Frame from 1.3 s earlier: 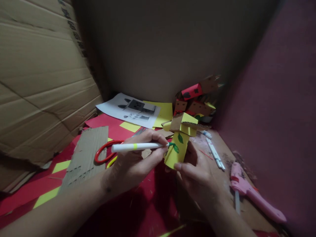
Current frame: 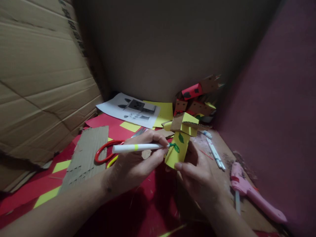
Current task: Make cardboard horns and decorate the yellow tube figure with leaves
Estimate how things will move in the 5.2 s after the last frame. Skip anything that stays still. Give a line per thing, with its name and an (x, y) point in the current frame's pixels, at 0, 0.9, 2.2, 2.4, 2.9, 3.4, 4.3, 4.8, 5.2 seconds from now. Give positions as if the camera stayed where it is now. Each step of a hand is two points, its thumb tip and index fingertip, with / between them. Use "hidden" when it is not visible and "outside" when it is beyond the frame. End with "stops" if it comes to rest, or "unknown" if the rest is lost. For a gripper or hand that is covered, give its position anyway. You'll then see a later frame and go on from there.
white marker with green tip: (143, 147) (143, 148) (144, 154) (145, 154) (145, 154) (145, 154) (141, 147) stops
left hand: (164, 148)/(169, 148) (163, 148)/(168, 148) (165, 154)/(170, 156) (166, 155)/(171, 157) (167, 155)/(171, 157) (165, 156)/(171, 158) (162, 148)/(167, 149) stops
right hand: (175, 168)/(180, 144) (175, 166)/(180, 143) (175, 167)/(181, 144) (174, 167)/(181, 144) (174, 166)/(180, 144) (173, 164)/(180, 143) (178, 165)/(180, 141) (180, 164)/(177, 136) (178, 166)/(177, 140)

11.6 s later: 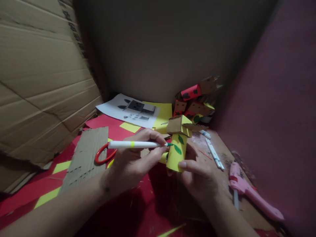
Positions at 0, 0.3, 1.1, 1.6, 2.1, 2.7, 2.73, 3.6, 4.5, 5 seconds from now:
white marker with green tip: (140, 144) (139, 132) (148, 136) (153, 144) (152, 146) (152, 147) (152, 147) (150, 149) (151, 153) (150, 152)
yellow tube figure with green leaves: (178, 143) (180, 143) (185, 141) stops
left hand: (164, 146)/(165, 147) (161, 137)/(158, 138) (166, 137)/(161, 141) (173, 147)/(170, 149) (173, 152)/(171, 154) (173, 152)/(172, 155) (173, 152)/(172, 155) (173, 154)/(172, 156) stops
right hand: (180, 165)/(176, 137) (183, 165)/(179, 141) (192, 162)/(181, 137) (190, 159)/(185, 138) (190, 158)/(180, 136) (186, 153)/(183, 138) (186, 152)/(183, 137) (183, 147)/(184, 139) (185, 152)/(191, 145) (184, 144)/(182, 138)

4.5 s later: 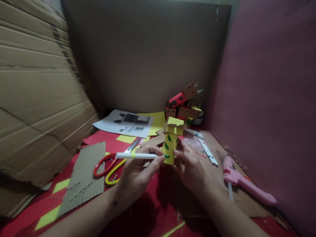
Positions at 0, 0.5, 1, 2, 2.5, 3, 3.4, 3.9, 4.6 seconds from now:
right hand: (172, 151)/(175, 143) (171, 145)/(169, 140) (173, 153)/(176, 145) (174, 144)/(168, 137) (173, 143)/(168, 136) (172, 152)/(171, 140) (171, 152)/(170, 140) (170, 151)/(170, 139) (172, 153)/(174, 143)

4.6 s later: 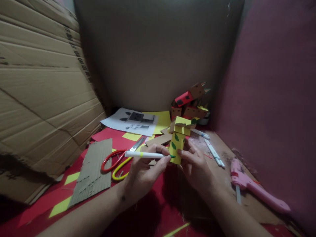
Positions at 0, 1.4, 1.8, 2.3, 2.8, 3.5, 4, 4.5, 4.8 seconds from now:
white marker with green tip: (150, 155) (146, 148) (147, 152) (150, 154) (150, 152) (147, 148) stops
left hand: (168, 156)/(169, 158) (164, 150)/(163, 154) (166, 155)/(167, 156) (168, 156)/(169, 158) (168, 155)/(169, 157) (166, 150)/(164, 153) stops
right hand: (179, 151)/(182, 142) (179, 151)/(178, 137) (179, 149)/(177, 135) (181, 150)/(179, 141) (181, 150)/(180, 139) (180, 151)/(180, 138) (181, 150)/(180, 138) (181, 150)/(181, 139) (181, 150)/(182, 141)

